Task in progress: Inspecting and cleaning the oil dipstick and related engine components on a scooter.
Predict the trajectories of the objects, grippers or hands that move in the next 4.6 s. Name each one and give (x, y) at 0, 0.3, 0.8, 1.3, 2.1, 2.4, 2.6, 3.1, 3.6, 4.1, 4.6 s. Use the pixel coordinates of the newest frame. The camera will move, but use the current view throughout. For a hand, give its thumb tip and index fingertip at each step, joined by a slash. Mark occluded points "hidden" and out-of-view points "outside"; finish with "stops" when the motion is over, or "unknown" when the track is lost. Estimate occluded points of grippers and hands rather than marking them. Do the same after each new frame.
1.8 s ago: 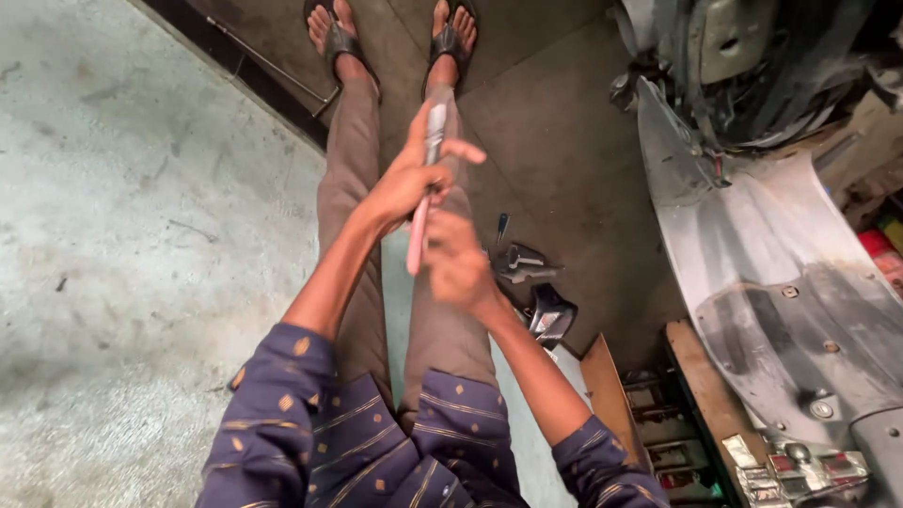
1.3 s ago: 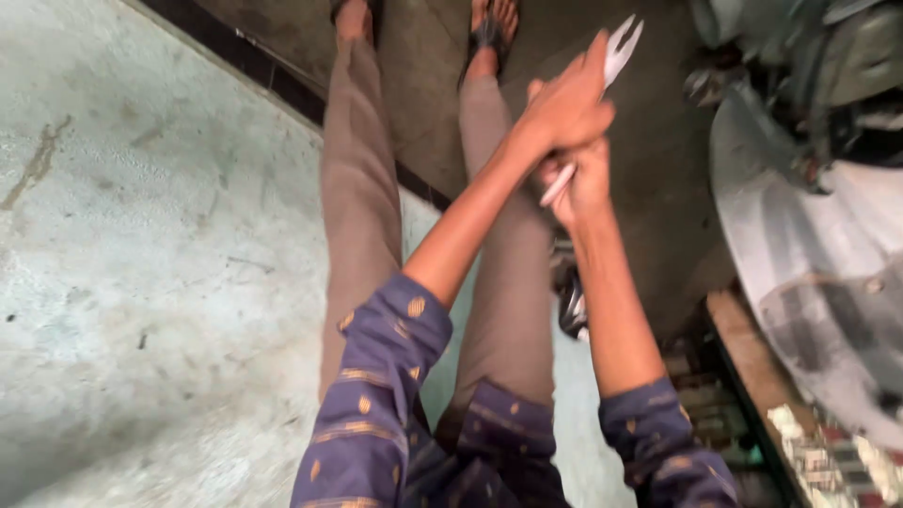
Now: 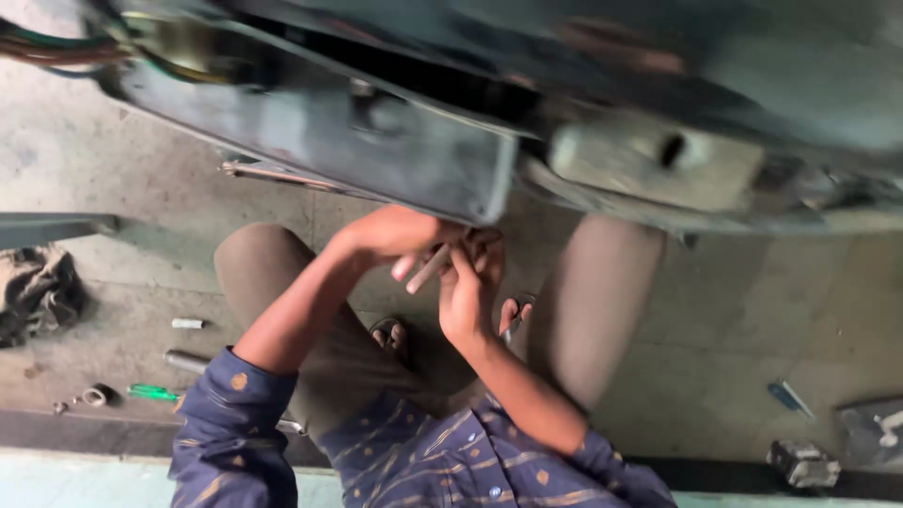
pink-handled pliers: (443, 254) (482, 234) (501, 220) (507, 219) (515, 214) (530, 216) (558, 221) (536, 202) (502, 191) (518, 244) (496, 207)
left hand: (454, 230)/(466, 232) (459, 224)/(474, 190) (466, 226)/(515, 177) (470, 225)/(515, 181) (508, 213)/(516, 183) (516, 234)/(506, 207) (525, 318)/(548, 189) (530, 296)/(478, 177) (516, 263)/(472, 231) (547, 208)/(553, 159) (529, 166)/(539, 147)
right hand: (464, 249)/(473, 234) (484, 225)/(474, 251) (461, 272)/(473, 205) (471, 266)/(481, 200) (500, 241)/(493, 209) (515, 231)/(520, 251) (524, 233)/(527, 223) (517, 186)/(497, 214) (447, 181)/(444, 201) (511, 255)/(492, 238) (472, 207)/(454, 185)

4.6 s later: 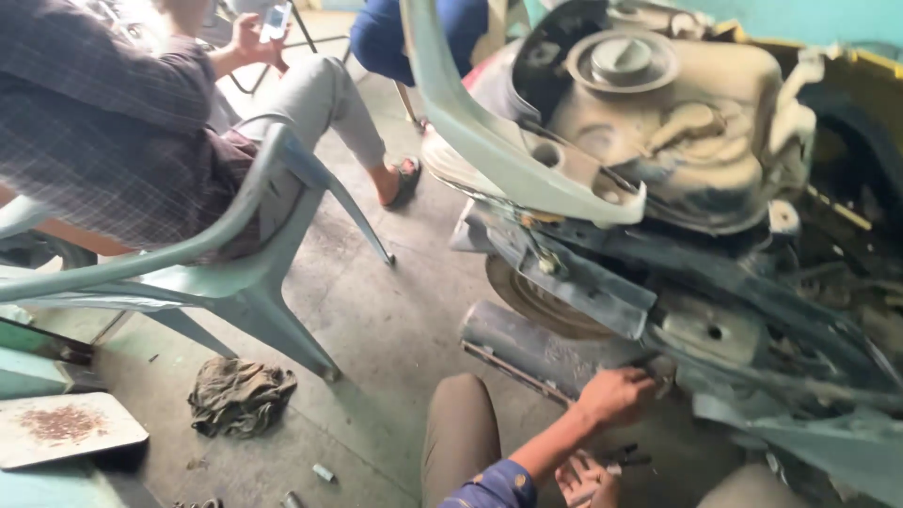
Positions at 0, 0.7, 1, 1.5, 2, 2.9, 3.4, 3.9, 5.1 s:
pink-handled pliers: (610, 467) (602, 467) (617, 493) (722, 457) (696, 421) (676, 436) (641, 408) (640, 392) (635, 400)
left hand: (643, 403)/(650, 391) (642, 395)/(662, 382) (626, 413)/(625, 376) (724, 460)/(742, 470) (706, 423)/(724, 428) (670, 396)/(689, 427) (628, 383)/(650, 425) (595, 381)/(635, 387) (641, 413)/(616, 396)
right hand: (588, 457)/(575, 436) (591, 467)/(584, 455) (626, 499)/(603, 487) (721, 473)/(723, 482) (696, 410)/(721, 436) (694, 448)/(670, 443) (619, 432)/(600, 398) (627, 419)/(616, 377) (621, 405)/(614, 389)

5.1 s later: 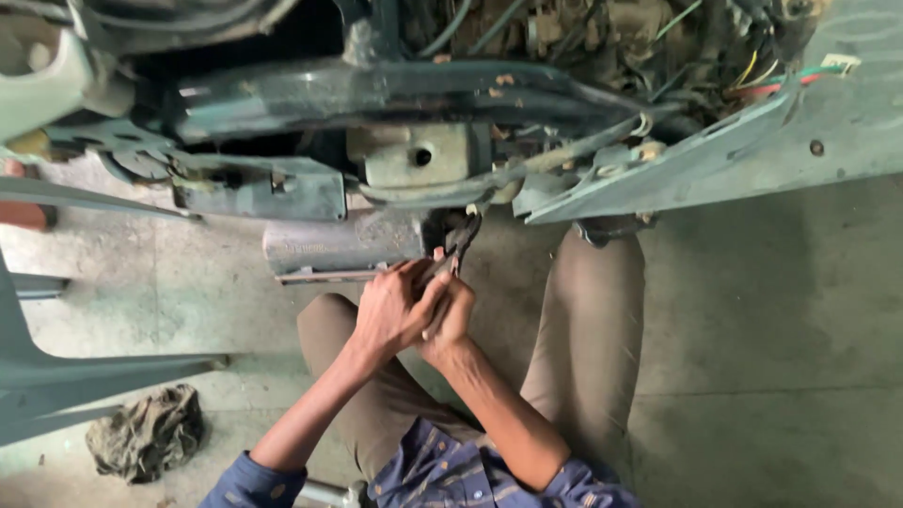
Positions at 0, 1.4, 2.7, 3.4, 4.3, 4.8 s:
pink-handled pliers: (453, 255) (481, 319) (481, 319) (510, 313) (483, 260) (493, 293)
left hand: (446, 279)/(428, 268) (459, 211)/(459, 179) (457, 221)/(463, 194) (477, 219)/(475, 195) (503, 252)/(509, 239) (486, 268)/(460, 249)
right hand: (443, 268)/(430, 257) (493, 181)/(479, 168) (507, 189)/(487, 208) (501, 312)/(515, 312) (523, 281)/(526, 281) (538, 279)/(529, 286)

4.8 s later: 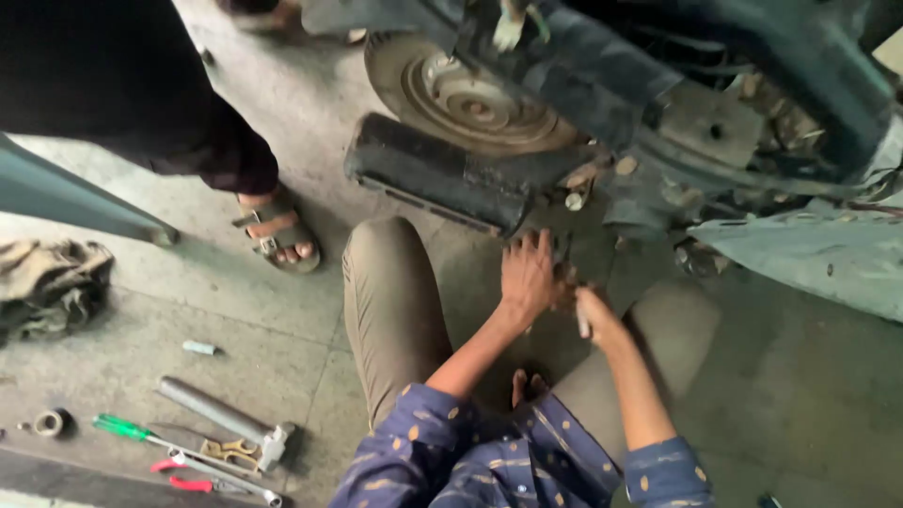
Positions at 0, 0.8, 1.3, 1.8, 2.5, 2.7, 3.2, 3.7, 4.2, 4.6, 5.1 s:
pink-handled pliers: (573, 282) (525, 292) (570, 367) (554, 322) hidden hidden hidden hidden hidden hidden hidden
left hand: (571, 259)/(545, 234) (516, 340)/(511, 322) outside/(672, 422) outside outside outside outside outside outside outside outside
right hand: (572, 287)/(558, 290) (506, 314)/(495, 314) (584, 416)/(568, 422) outside/(621, 440) outside outside outside outside outside outside outside

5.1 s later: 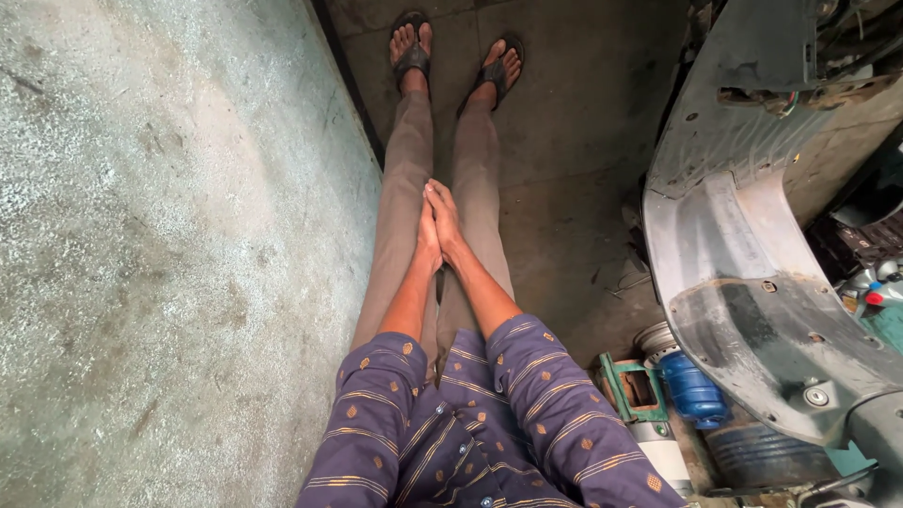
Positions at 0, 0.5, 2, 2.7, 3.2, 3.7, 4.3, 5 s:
left hand: (423, 196)/(451, 199) (419, 198)/(449, 201) (497, 112)/(485, 96) outside outside outside outside outside
right hand: (431, 187)/(427, 180) (427, 185)/(425, 179) (547, 79)/(559, 58) outside outside unknown

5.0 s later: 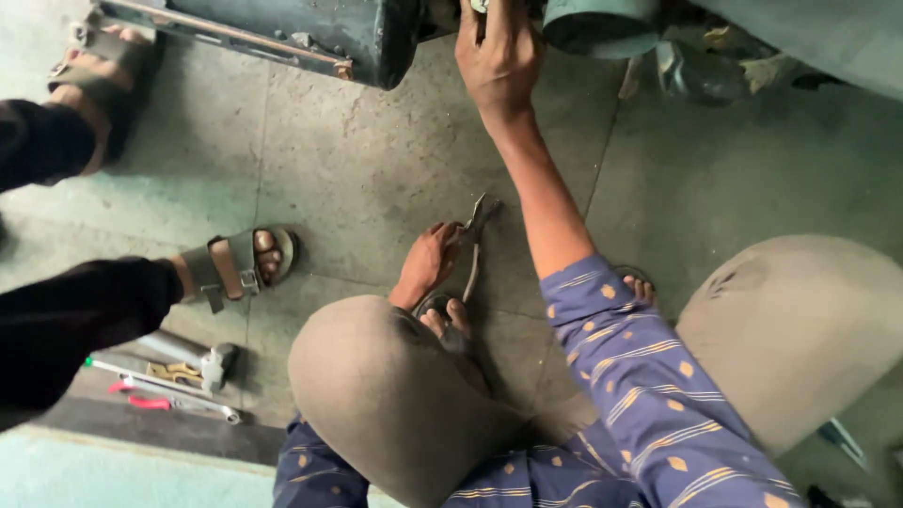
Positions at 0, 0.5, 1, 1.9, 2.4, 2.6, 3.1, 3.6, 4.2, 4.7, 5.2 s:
pink-handled pliers: (471, 237) (483, 172) (519, 100) (511, 61) (524, 62) (525, 64) (531, 79) (563, 70) (467, 222) (461, 237) (445, 271)
oil dipstick with whitish cap: (480, 6) hidden hidden hidden hidden hidden hidden hidden outside outside hidden
left hand: (456, 247)/(460, 227) (465, 179)/(462, 152) (507, 122)/(500, 86) (485, 67)/(471, 42) (488, 73)/(479, 55) (492, 71)/(481, 54) (494, 79)/(503, 80) (525, 90)/(538, 98) (455, 220)/(453, 216) (457, 222)/(462, 207) (452, 222)/(461, 201)
right hand: outside (512, 172)/(516, 149) (528, 183)/(517, 170) (512, 141)/(501, 138) (529, 147)/(507, 100) (541, 133)/(488, 88) (553, 146)/(477, 93) (641, 85)/(546, 129) (496, 1)/outside (498, 11)/outside unknown

